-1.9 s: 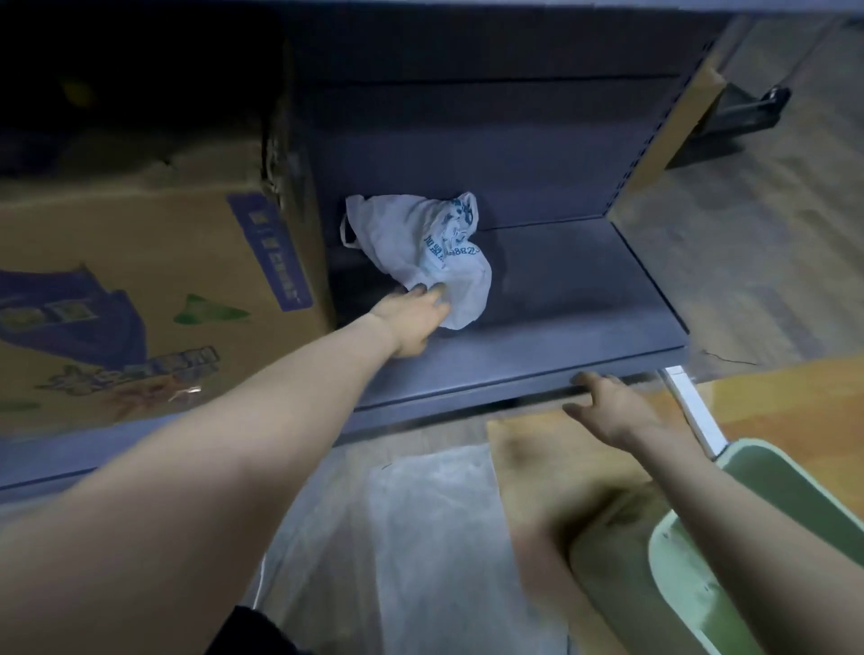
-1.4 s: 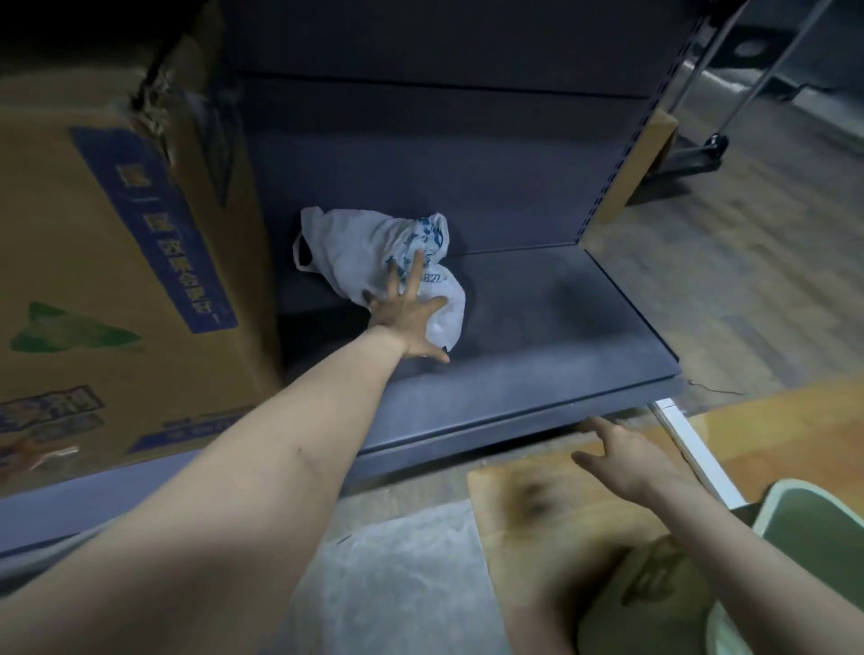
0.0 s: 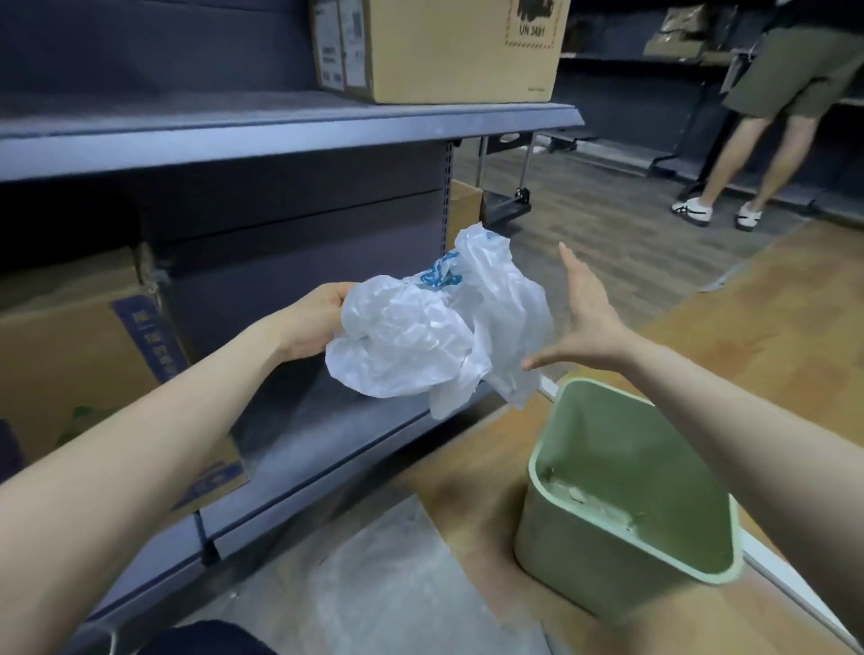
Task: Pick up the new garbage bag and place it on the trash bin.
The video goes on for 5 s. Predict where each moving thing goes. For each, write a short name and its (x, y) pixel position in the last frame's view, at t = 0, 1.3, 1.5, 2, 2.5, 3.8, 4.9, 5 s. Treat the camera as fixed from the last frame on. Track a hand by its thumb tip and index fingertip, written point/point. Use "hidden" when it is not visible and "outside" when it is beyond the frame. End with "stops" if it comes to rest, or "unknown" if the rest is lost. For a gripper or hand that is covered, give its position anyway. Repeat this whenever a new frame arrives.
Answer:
white plastic bag with blue print: (443, 324) (470, 346) (479, 355) (452, 387) (469, 386) hidden hidden hidden
left hand: (371, 333)/(395, 320) (457, 317)/(451, 323) (375, 305)/(376, 308) (296, 343)/(282, 341) (386, 329)/(393, 320) outside unknown
right hand: (516, 369)/(560, 246) (511, 350)/(511, 350) (561, 340)/(548, 340) (656, 341)/(647, 340) (577, 348)/(600, 333) outside unknown

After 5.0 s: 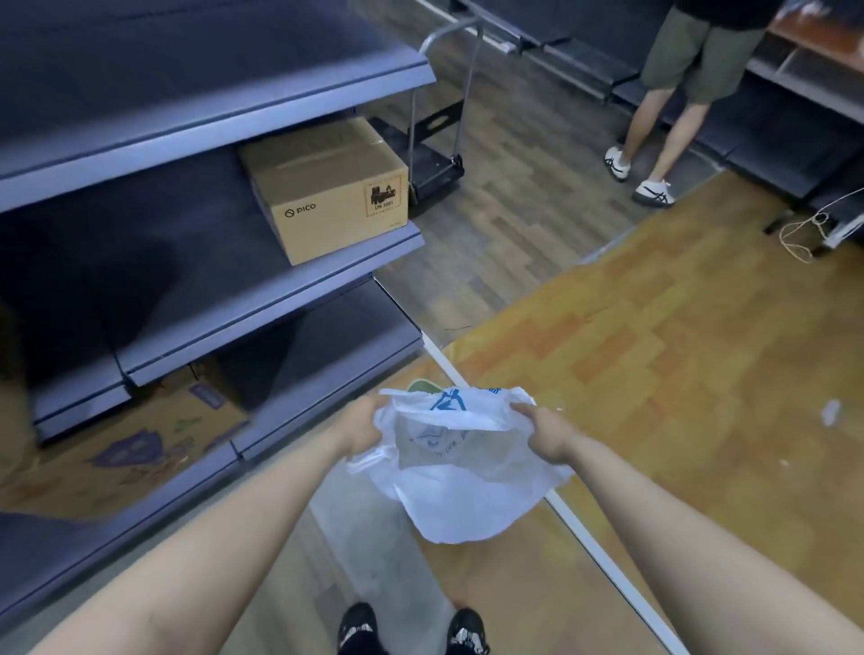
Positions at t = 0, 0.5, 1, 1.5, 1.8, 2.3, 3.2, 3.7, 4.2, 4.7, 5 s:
white plastic bag with blue print: (459, 459) (462, 423) (439, 426) (431, 425) (431, 411) (404, 421) (415, 431) (420, 438) (413, 432) (420, 435) (422, 437)
left hand: (368, 427)/(397, 396) (399, 424)/(417, 394) (384, 438)/(388, 408) (357, 422)/(371, 394) (369, 395)/(385, 382) (366, 405)/(375, 389) (405, 461)/(414, 424) (406, 461)/(418, 430) (388, 448)/(395, 420) (392, 434)/(394, 411) (402, 428)/(404, 401)
right hand: (542, 434)/(509, 399) (523, 408)/(494, 376) (488, 417)/(463, 387) (490, 397)/(478, 366) (489, 433)/(482, 390) (432, 426)/(431, 400) (445, 437)/(445, 407) (443, 413)/(444, 391) (437, 445)/(426, 433) (441, 436)/(445, 410) (436, 456)/(429, 448)

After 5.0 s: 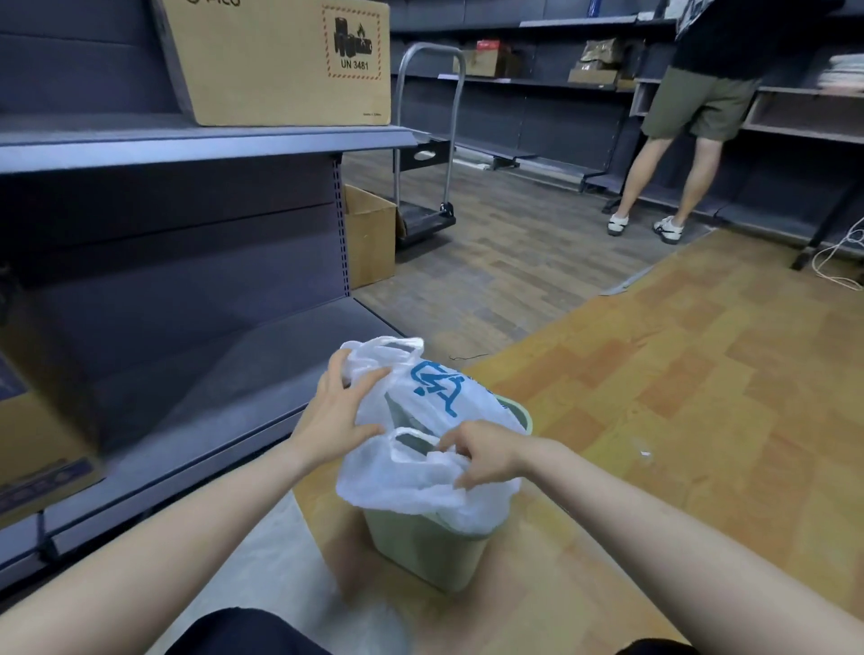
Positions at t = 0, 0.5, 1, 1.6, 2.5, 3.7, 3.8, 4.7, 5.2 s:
white plastic bag with blue print: (425, 439) (439, 439) (435, 447) (434, 444) (447, 450) (436, 452) stops
left hand: (383, 425)/(388, 366) (375, 445)/(402, 408) (398, 434)/(387, 430) (349, 438)/(336, 440) (402, 477)/(413, 459) (354, 456)/(387, 466) (352, 447)/(385, 457) (316, 493)/(293, 499) (359, 500)/(380, 451)
right hand: (459, 479)/(443, 464) (502, 432)/(481, 436) (437, 448)/(448, 369) (472, 445)/(499, 413) (484, 482)/(476, 468) (484, 495)/(462, 484) (485, 502)/(461, 490) (513, 552)/(484, 536) (530, 518)/(494, 471)

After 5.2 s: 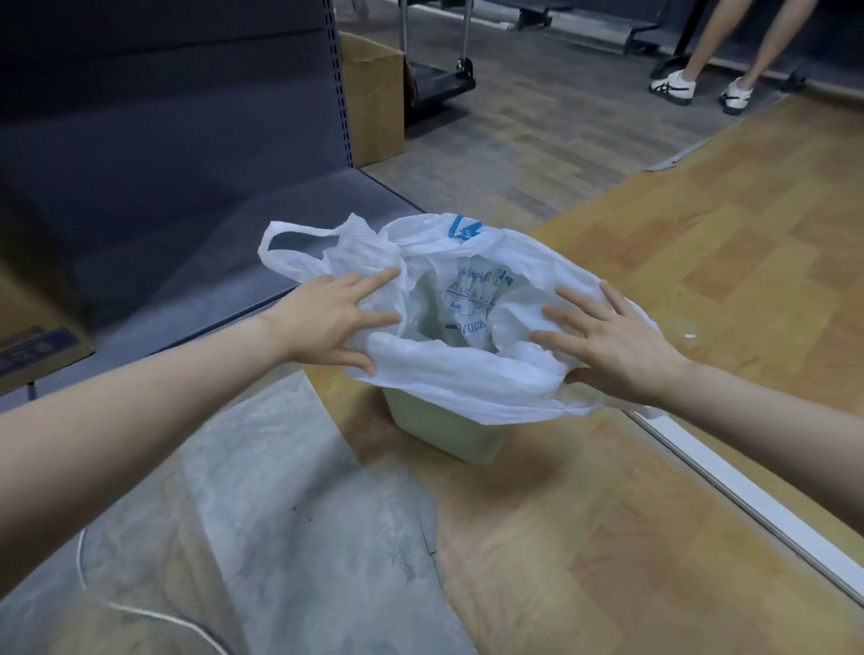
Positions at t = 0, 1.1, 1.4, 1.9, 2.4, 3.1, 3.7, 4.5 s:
white plastic bag with blue print: (466, 317) (430, 306) (437, 303) (426, 298) (405, 294) (417, 305) (430, 285) (435, 282)
light green trash bin: (452, 429) (441, 418) (432, 404) (422, 399) (414, 395) (412, 396) (432, 383) (436, 390)
left hand: (376, 366)/(397, 315) (484, 388)/(459, 358) (428, 362)/(431, 342) (371, 346)/(381, 335) (468, 381)/(450, 357) (480, 420)/(438, 388) (338, 339)/(344, 348) (437, 364)/(443, 360)
right hand: (575, 385)/(534, 335) (562, 348)/(545, 350) (553, 350)/(551, 325) (537, 328)/(508, 315) (491, 345)/(500, 350) (519, 311)/(509, 321) (519, 332)/(522, 334) (570, 330)/(526, 318)

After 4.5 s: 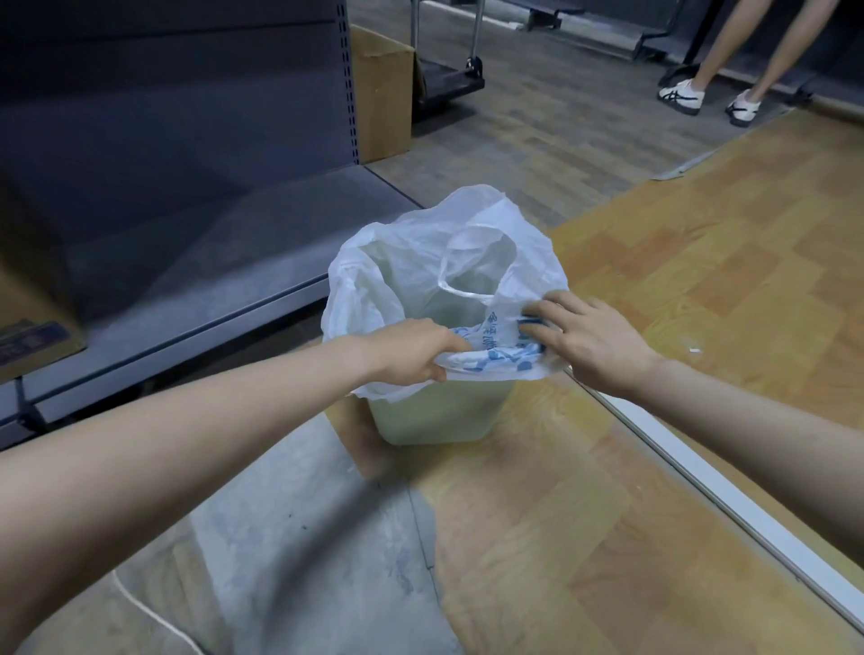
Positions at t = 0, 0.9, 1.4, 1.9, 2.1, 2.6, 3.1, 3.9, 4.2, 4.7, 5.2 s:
white plastic bag with blue print: (445, 290) (449, 326) (446, 321) (445, 306) (443, 304) (426, 320) (429, 310) (449, 379) (450, 378) (490, 374) (496, 394)
light green trash bin: (443, 402) (431, 424) (429, 419) (427, 406) (431, 409) (414, 409) (412, 404) (445, 459) (446, 469) (479, 468) (493, 457)
left hand: (444, 375)/(451, 371) (436, 418)/(447, 382) (446, 383)/(445, 382) (462, 379)/(465, 310) (446, 360)/(455, 350) (364, 348)/(385, 352) (404, 361)/(405, 360) (411, 386)/(360, 379) (399, 344)/(417, 299) (426, 340)/(411, 318) (413, 417)/(418, 363)
right hand: (582, 346)/(537, 332) (542, 382)/(535, 328) (534, 372)/(513, 288) (524, 310)/(527, 305) (538, 330)/(516, 303) (524, 332)/(527, 307) (563, 369)/(548, 377) (570, 351)/(553, 352) (518, 318)/(511, 274) (571, 339)/(548, 274) (541, 356)/(546, 280)

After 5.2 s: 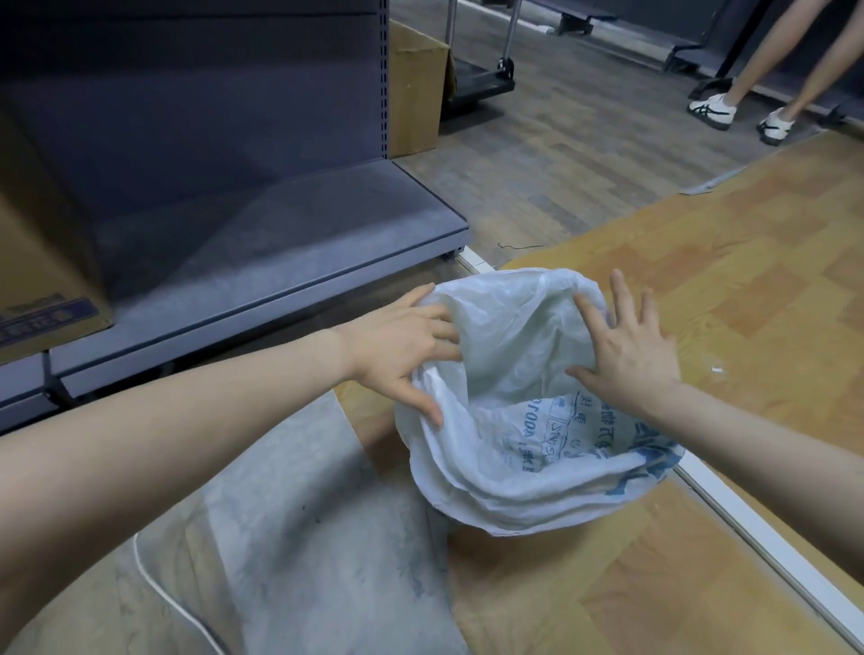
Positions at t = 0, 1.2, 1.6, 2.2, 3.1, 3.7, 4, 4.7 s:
white plastic bag with blue print: (527, 402) (530, 399) (541, 391) (557, 379) (535, 399) (540, 407) (534, 402) (530, 378)
light green trash bin: (520, 466) (512, 422) (520, 418) (531, 413) (532, 438) (536, 446) (530, 446) (517, 445)
left hand: (445, 421)/(448, 365) (436, 423)/(398, 374) unknown
right hand: (572, 366)/(583, 289) (484, 494)/(451, 410) unknown

